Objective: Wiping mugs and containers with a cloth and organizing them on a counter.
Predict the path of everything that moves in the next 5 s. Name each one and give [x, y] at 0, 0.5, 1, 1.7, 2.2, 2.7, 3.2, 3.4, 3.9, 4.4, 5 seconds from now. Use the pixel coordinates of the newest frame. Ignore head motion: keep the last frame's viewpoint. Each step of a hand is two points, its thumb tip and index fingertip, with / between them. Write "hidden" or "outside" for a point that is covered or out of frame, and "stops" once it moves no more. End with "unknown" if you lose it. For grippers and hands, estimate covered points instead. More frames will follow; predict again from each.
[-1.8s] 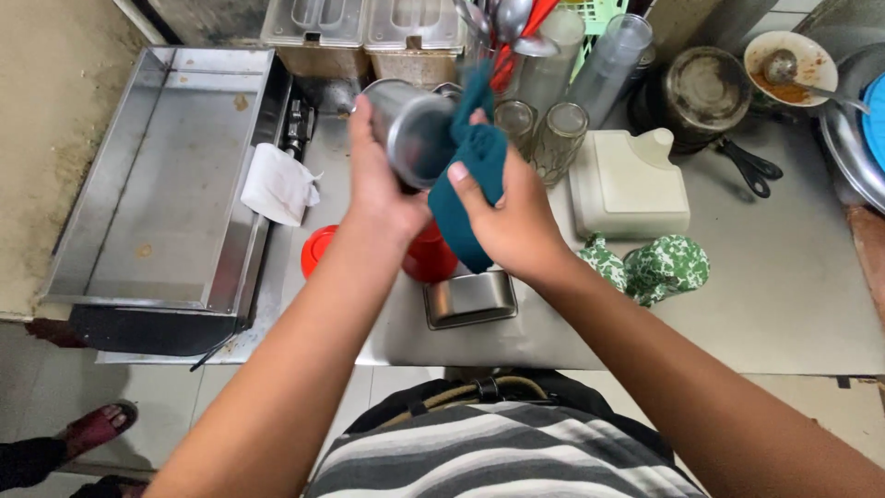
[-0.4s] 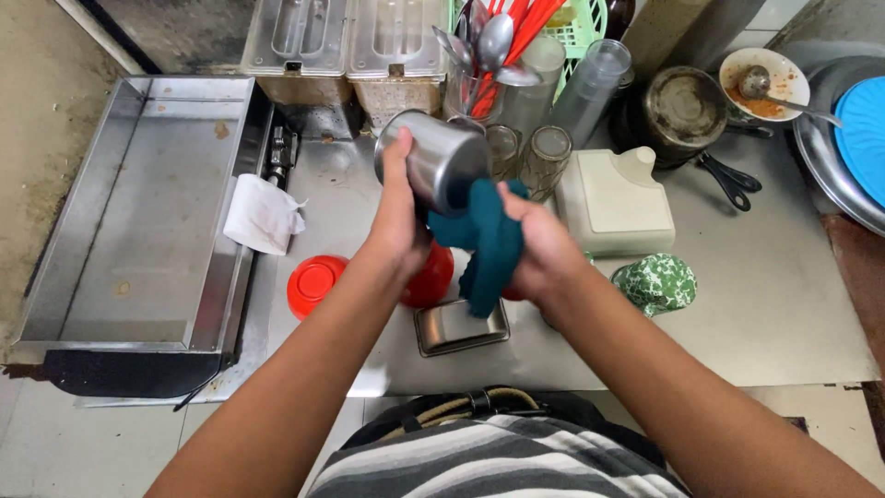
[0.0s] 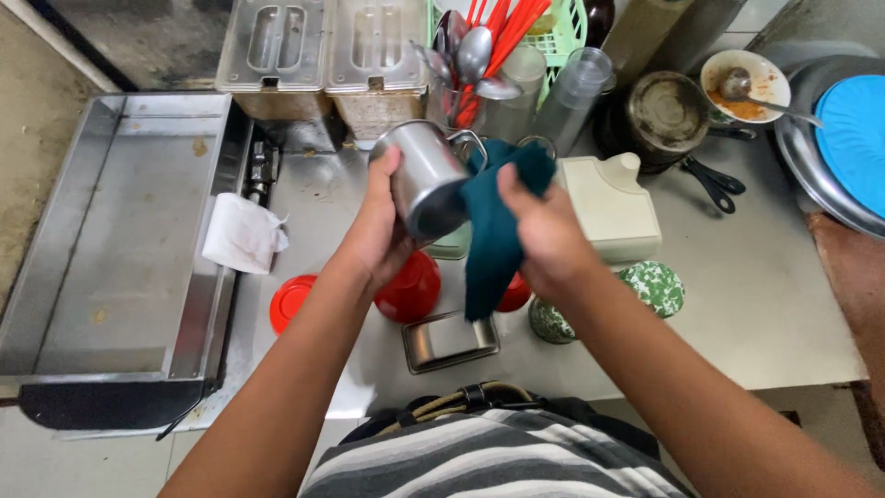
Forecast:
stainless steel mug: [422, 177] [423, 194] [394, 234] [266, 286] [277, 314] [288, 306] [311, 290] [329, 283] [330, 269] [378, 256] [470, 198]
teal cloth: [495, 221] [490, 234] [463, 255] [328, 289] [329, 310] [347, 324] [365, 318] [376, 288] [383, 299] [425, 280] [530, 243]
left hand: [386, 148]/[437, 164] [419, 168]/[432, 179] [415, 221]/[385, 206] [234, 271]/[282, 260] [251, 307]/[301, 286] [271, 300]/[314, 278] [295, 279]/[329, 268] [301, 268]/[341, 271] [321, 253]/[365, 278] [373, 245]/[384, 226] [406, 165]/[471, 175]
right hand: [510, 172]/[484, 176] [485, 193]/[477, 196] [451, 202]/[442, 209] [291, 268]/[295, 266] [293, 263]/[304, 273] [301, 279]/[325, 276] [308, 294]/[332, 281] [349, 234]/[356, 251] [341, 252]/[358, 260] [380, 245]/[391, 238] [522, 194]/[512, 198]

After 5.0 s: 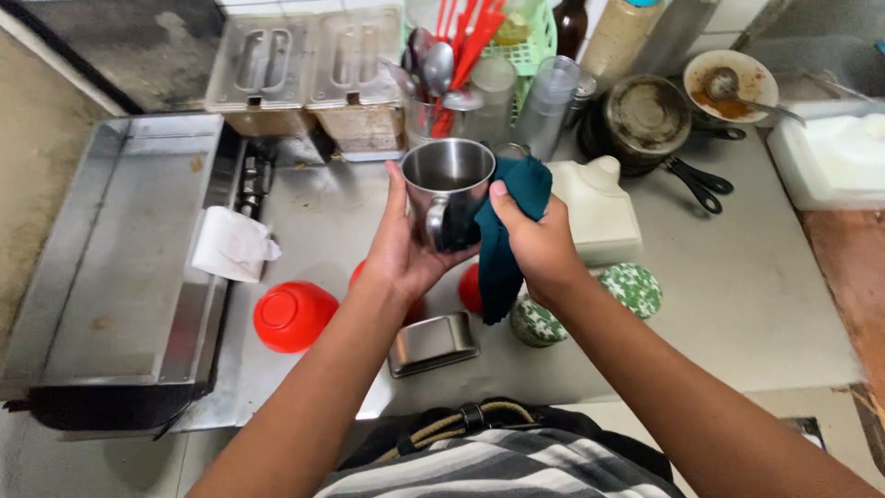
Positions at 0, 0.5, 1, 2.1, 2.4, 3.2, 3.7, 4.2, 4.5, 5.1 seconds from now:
stainless steel mug: [448, 194] [520, 211] [483, 213] [511, 220] [489, 243] [474, 254] [504, 250] [516, 257] [522, 246] [490, 267]
teal cloth: [505, 232] [587, 244] [579, 261] [608, 245] [595, 274] [570, 282] [570, 247] [566, 229] [565, 247] [550, 263]
left hand: [384, 165]/[449, 173] [466, 184]/[512, 188] [435, 199]/[489, 192] [465, 187]/[499, 186] [461, 203]/[466, 232] [456, 214]/[502, 230] [477, 206]/[479, 202] [535, 243]/[476, 193] [547, 268]/[495, 229] [478, 234]/[447, 240]
right hand: [493, 186]/[486, 191] [594, 188]/[567, 188] [551, 223]/[535, 228] [573, 210]/[567, 198] [546, 238]/[537, 229] [519, 261]/[511, 234] [544, 177]/[537, 190] [543, 168]/[535, 183] [533, 192]/[512, 202] [514, 213]/[509, 199]

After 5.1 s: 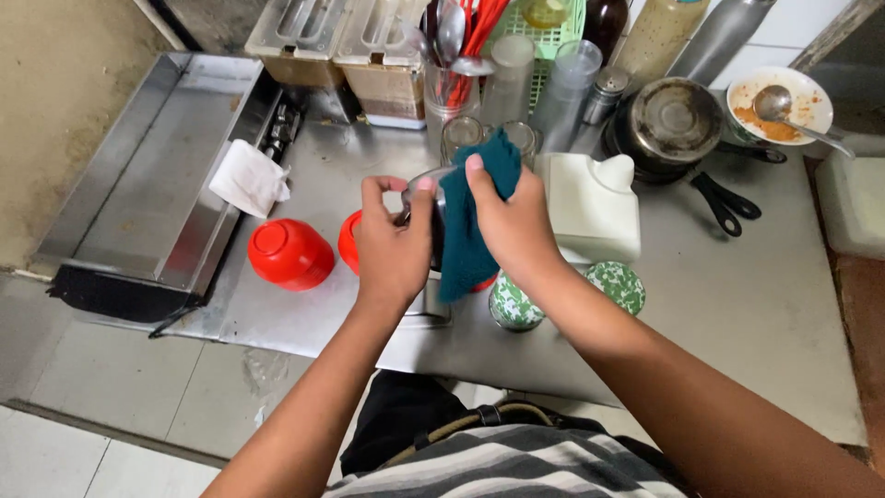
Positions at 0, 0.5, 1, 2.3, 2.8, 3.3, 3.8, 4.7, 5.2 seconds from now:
stainless steel mug: [431, 219] [424, 225] [436, 228] [402, 145] [393, 139] stops
teal cloth: [472, 214] [490, 269] [539, 286] [543, 311] [575, 275] [704, 267] [703, 289] stops
stack of green marbled mugs: [614, 288] [614, 288] [614, 288] [614, 288] [614, 288] [614, 288] [628, 275] [533, 213] [298, 129]
stack of green marbled mugs: [514, 303] [514, 303] [514, 303] [514, 303] [514, 303] [520, 292] [515, 284] [518, 275] [518, 275]
left hand: [427, 186]/[403, 190] [381, 204]/[370, 213] [434, 216]/[411, 206] [415, 148]/[371, 132] [467, 208]/[453, 214] [547, 307]/[521, 260] [536, 316]/[491, 267] [503, 228]/[511, 233] [319, 126]/[326, 144]
right hand: [459, 169]/[464, 160] [484, 215]/[483, 230] [557, 241]/[552, 251] [538, 236]/[569, 237] [591, 218]/[606, 220] [729, 242]/[759, 229] [594, 301]/[599, 296] [518, 234]/[554, 190] [327, 158]/[336, 123]

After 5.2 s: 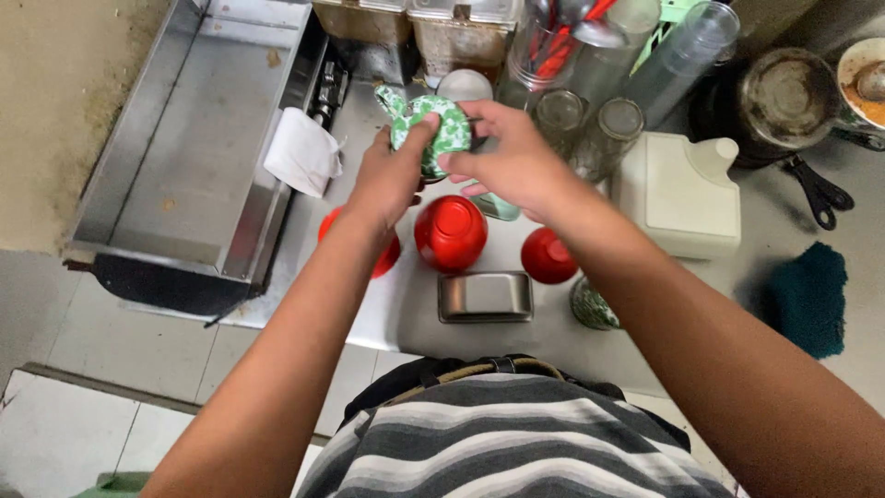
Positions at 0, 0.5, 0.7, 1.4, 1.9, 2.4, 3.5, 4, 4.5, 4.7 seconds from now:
stainless steel mug: [466, 91] [466, 91] [463, 106] [462, 117] [457, 108] [470, 107] stops
stack of green marbled mugs: [429, 136] [381, 109] [381, 104] [380, 110] [407, 118] [416, 102] stops
stack of green marbled mugs: [593, 304] [593, 304] [593, 304] [593, 304] [593, 304] [593, 304] [593, 304] [593, 304] [609, 291] [615, 290]
left hand: [432, 120]/[419, 130] [397, 102]/[361, 106] [396, 96]/[360, 93] [399, 98]/[360, 104] [428, 110]/[380, 101] [435, 95]/[396, 75] [438, 91]/[383, 77] [555, 171]/[537, 171] [638, 278]/[599, 277] [651, 276]/[608, 266]
right hand: [442, 161]/[445, 112] [389, 120]/[392, 111] [409, 112]/[417, 81] [441, 118]/[458, 73] [443, 122]/[456, 87] [454, 114]/[468, 90] [479, 130]/[489, 96] [625, 191]/[627, 198] [646, 286]/[633, 292] [651, 287]/[649, 287]

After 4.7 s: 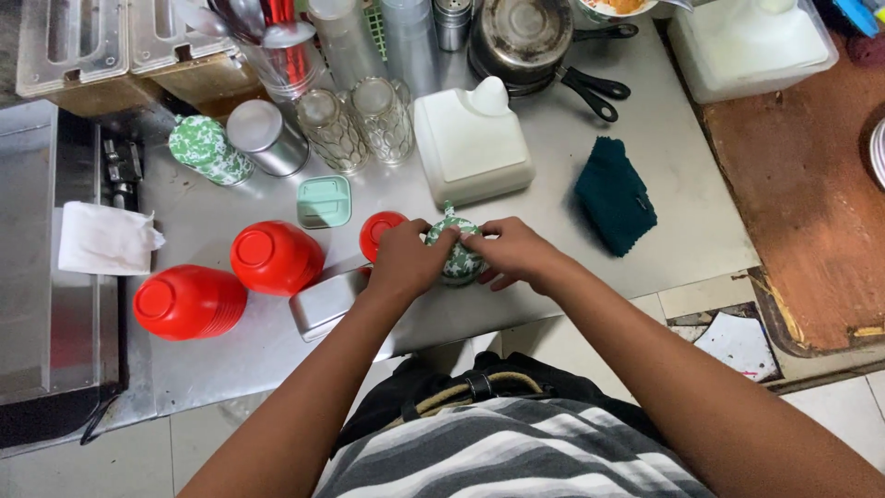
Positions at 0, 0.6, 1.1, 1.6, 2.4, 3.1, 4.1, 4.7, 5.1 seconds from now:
stack of green marbled mugs: [455, 250] [311, 175] [136, 183] [142, 195] [144, 180] [136, 159] [120, 165] [145, 161] [147, 146]
left hand: [453, 228]/[428, 232] [321, 191]/[283, 166] [108, 180]/[103, 188] [122, 190]/[113, 207] [126, 170]/[122, 195] [134, 155]/[114, 175] [175, 188]/[143, 192] [151, 160]/[127, 166] [144, 154]/[115, 151]
right hand: [463, 237]/[478, 236] [316, 161]/[344, 157] [151, 178]/[178, 160] [139, 198]/[173, 173] [140, 166]/[175, 183] [166, 157]/[179, 177] [336, 157]/[341, 164] [290, 182]/[298, 191] [240, 162]/[248, 172]

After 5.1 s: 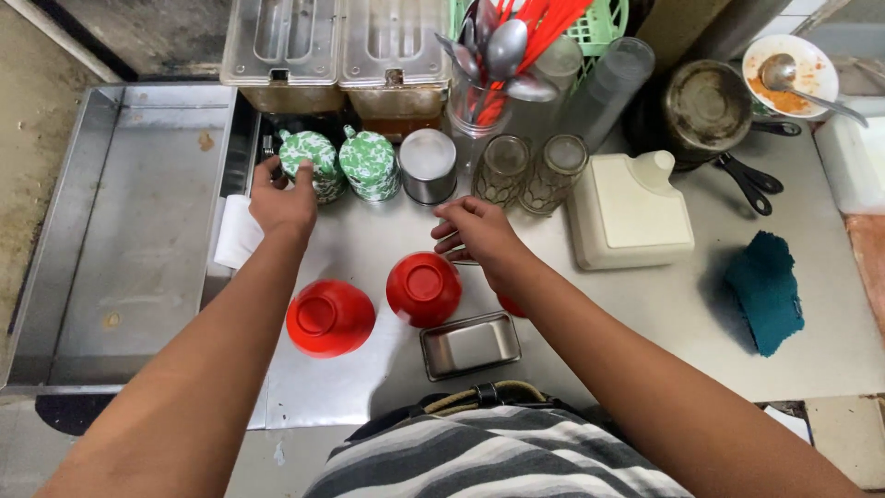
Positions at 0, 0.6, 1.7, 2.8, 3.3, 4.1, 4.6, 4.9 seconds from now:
small red bowl: [509, 304] [509, 304] [509, 304] [509, 304] [524, 293] [537, 296] [546, 300] [539, 304]
left hand: [309, 171]/[278, 162] [294, 176]/[284, 183] [554, 245]/[511, 220] [516, 312]/[517, 316] [533, 295]/[499, 271] [530, 302]/[510, 277] [533, 297]/[515, 280] [515, 279]/[503, 269]
right hand: [441, 208]/[439, 217] [461, 216]/[454, 224] [578, 216]/[496, 225] [618, 251]/[613, 262] [551, 296]/[562, 282] [551, 296]/[562, 298] [556, 298]/[567, 295] [572, 283]/[589, 276]

